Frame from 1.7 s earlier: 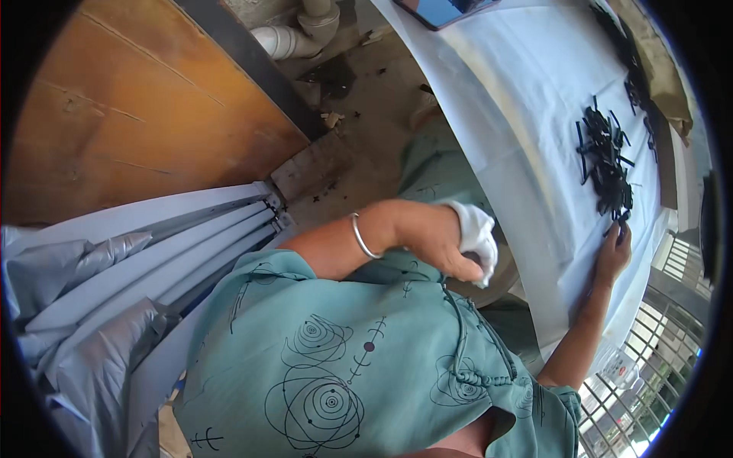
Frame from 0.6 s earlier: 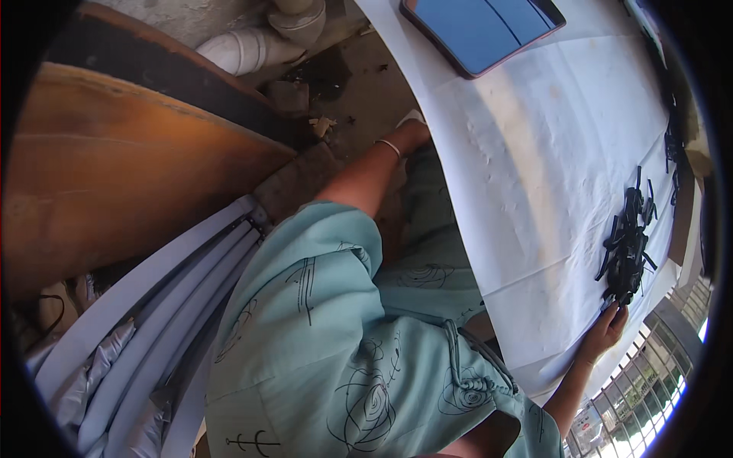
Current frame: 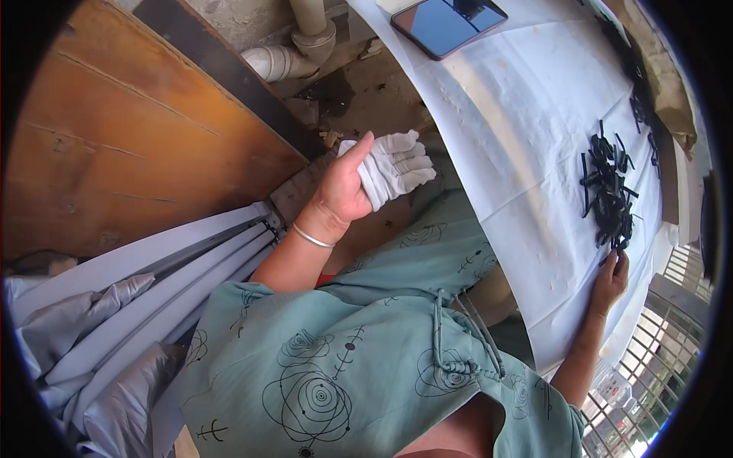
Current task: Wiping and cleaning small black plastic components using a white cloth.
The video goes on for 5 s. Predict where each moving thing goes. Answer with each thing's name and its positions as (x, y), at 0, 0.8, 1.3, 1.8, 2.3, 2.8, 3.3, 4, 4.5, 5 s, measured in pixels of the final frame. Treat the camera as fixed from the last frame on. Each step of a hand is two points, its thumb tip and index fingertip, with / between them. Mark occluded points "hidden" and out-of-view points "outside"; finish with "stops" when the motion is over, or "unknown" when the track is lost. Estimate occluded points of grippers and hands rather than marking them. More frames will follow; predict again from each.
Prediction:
black plastic clip with stems: (619, 245) (569, 278) (569, 297) (566, 286) (571, 271) (564, 291) (552, 293) hidden hidden hidden
black plastic clip with stems: hidden (599, 259) (599, 259) (599, 259) (599, 259) (599, 259) (599, 259) (580, 273) (569, 274) (583, 255)
left hand: (368, 130)/(410, 136) (565, 286)/(573, 269) (572, 305)/(578, 289) (563, 294)/(583, 281) (571, 281)/(582, 260) (557, 299)/(574, 290) (548, 305)/(568, 289) (600, 226)/(616, 223) (570, 249)/(566, 262) (589, 243)/(589, 247)
right hand: (613, 251)/(616, 247) (553, 289)/(554, 281) (579, 289)/(575, 293) (565, 285)/(546, 286) (557, 301)/(568, 292) (565, 304)/(555, 304) (561, 295)/(553, 296) (573, 276)/(581, 273) (566, 283)/(580, 273) (580, 276)/(596, 263)

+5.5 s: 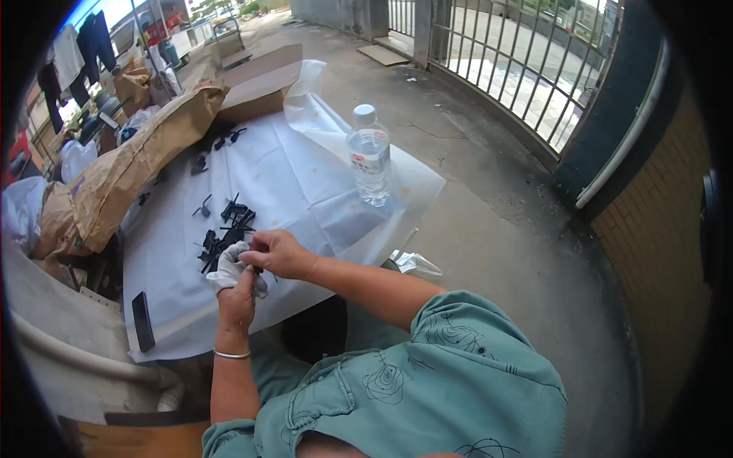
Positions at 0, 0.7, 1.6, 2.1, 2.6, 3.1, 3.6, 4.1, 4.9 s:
black plastic clip with stems: (257, 263) (262, 301) (242, 298) (255, 302) (263, 296) (269, 301) hidden hidden hidden
black plastic clip with stems: (279, 259) (279, 259) (279, 259) (279, 259) (279, 259) (279, 259) (278, 275) (267, 297) (244, 293)
left hand: (251, 264)/(245, 250) (271, 309)/(265, 287) (255, 298)/(249, 281) (269, 305)/(271, 291) (274, 303)/(271, 286) (280, 307)/(275, 290) (257, 278)/(255, 259) (268, 296)/(271, 285) (254, 296)/(250, 281)
right hand: (242, 257)/(255, 256) (262, 292)/(277, 299) (284, 302)/(282, 295) (273, 297)/(281, 299) (274, 295)/(282, 305) (277, 299)/(284, 308) (295, 274)/(283, 260) (266, 285)/(275, 282) (281, 297)/(283, 296)

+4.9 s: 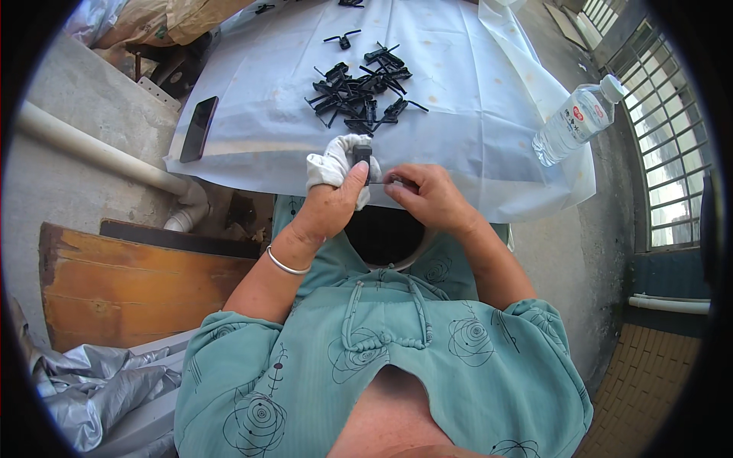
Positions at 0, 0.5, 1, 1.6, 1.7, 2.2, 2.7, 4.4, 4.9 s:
black plastic clip with stems: (395, 109) (395, 109) (395, 109) (408, 143) (400, 175) (377, 162) (384, 175) (369, 174) (366, 172)
left hand: (365, 165)/(368, 144) (373, 181)/(381, 164) (365, 186)/(369, 164) (379, 157)/(386, 133) (391, 180)/(410, 160) (388, 168)/(374, 167) (383, 165)/(393, 153) (372, 183)/(384, 162) (372, 185)/(375, 164)
right hand: (391, 181)/(392, 180) (381, 179)/(388, 181) (391, 149)/(398, 150) (422, 157)/(413, 132) (410, 180)/(396, 157) (373, 217)/(371, 207) (388, 152)/(396, 151) (385, 180)/(393, 175) (371, 178)/(378, 186)

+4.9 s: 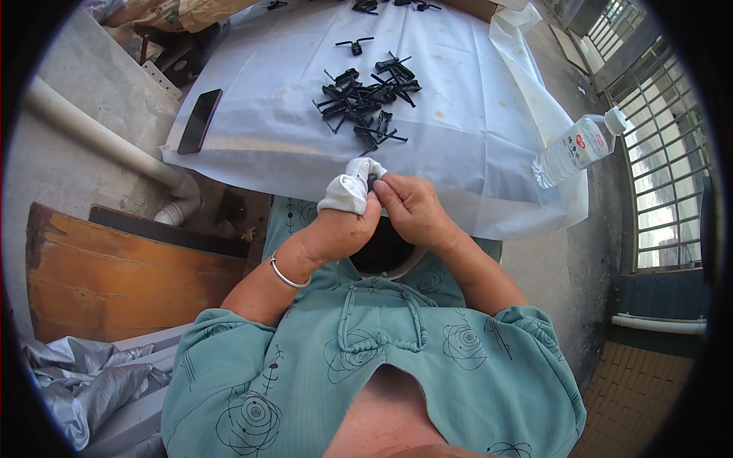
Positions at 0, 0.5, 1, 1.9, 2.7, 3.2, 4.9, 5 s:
black plastic clip with stems: (383, 123) (382, 124) (387, 139) (376, 169) (366, 166) (373, 177) hidden hidden
black plastic clip with stems: (365, 137) (365, 137) (378, 158) (378, 147) (378, 147) (378, 147) (373, 159) (373, 159)
left hand: (376, 195)/(380, 175) (360, 182)/(365, 170) (358, 166)/(368, 157) (374, 173)/(377, 153) (373, 178)/(371, 154) (373, 188)/(387, 165) (374, 172)/(374, 152) (373, 173)/(373, 152)
right hand: (376, 188)/(381, 197) (395, 143)/(396, 135) (403, 154)/(404, 149) (374, 151)/(381, 156) (383, 177)/(380, 182) (380, 192)/(385, 179) (379, 164)/(382, 174) (377, 168)/(380, 178)

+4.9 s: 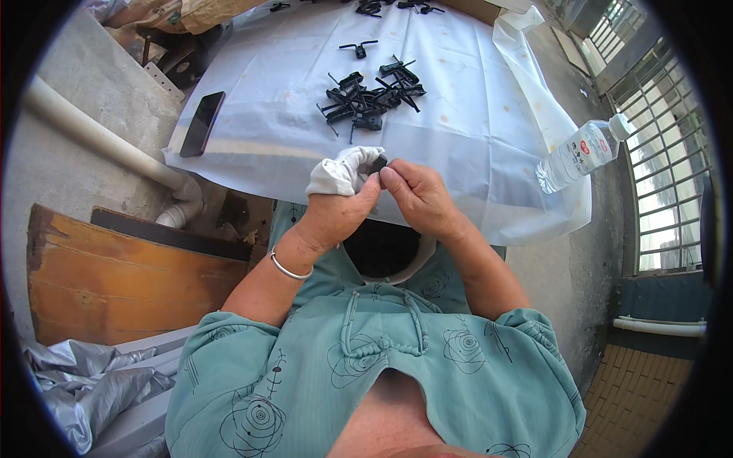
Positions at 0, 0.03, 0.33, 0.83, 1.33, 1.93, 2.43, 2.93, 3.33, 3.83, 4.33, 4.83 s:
black plastic clip with stems: hidden hidden hidden hidden hidden (406, 96) (406, 117) (373, 157) (369, 158) (364, 166) (359, 165) (366, 166)
left hand: (378, 178)/(379, 157) (377, 178)/(378, 157) (376, 183)/(374, 159) (375, 176)/(381, 160) (373, 190)/(386, 173) (381, 185)/(387, 162) (375, 183)/(387, 174) (375, 170)/(373, 150) (376, 175)/(378, 154) (369, 177)/(368, 156) (369, 174)/(364, 151) (371, 179)/(383, 159)
right hand: (384, 169)/(386, 179) (381, 173)/(384, 183) (379, 168)/(378, 182) (386, 179)/(388, 174) (380, 176)/(387, 183) (380, 166)/(390, 174) (415, 142)/(421, 145) (382, 175)/(388, 171) (381, 160)/(387, 168) (370, 165)/(373, 180) (378, 166)/(378, 178) (377, 173)/(381, 173)

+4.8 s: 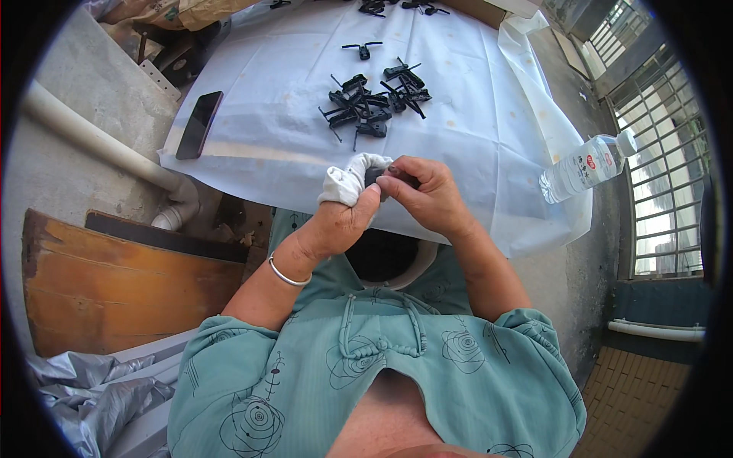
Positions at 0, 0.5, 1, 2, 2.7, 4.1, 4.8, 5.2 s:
black plastic clip with stems: hidden (377, 117) (392, 133) (378, 176) (366, 170) hidden hidden hidden
black plastic clip with stems: (371, 129) (371, 129) (371, 129) (371, 129) (371, 129) (373, 186) (379, 174) (359, 166)
left hand: (376, 188)/(388, 167) (371, 194)/(373, 177) (351, 172)/(360, 169) (380, 185)/(379, 165) (371, 176)/(378, 152) (365, 168)/(377, 171) (380, 189)/(378, 165) (367, 175)/(363, 151)
right hand: (382, 181)/(386, 181) (371, 185)/(376, 196) (397, 154)/(404, 150) (382, 178)/(387, 192) (389, 192)/(390, 188) (388, 193)/(378, 170) (382, 177)/(388, 186) (387, 187)/(390, 191)

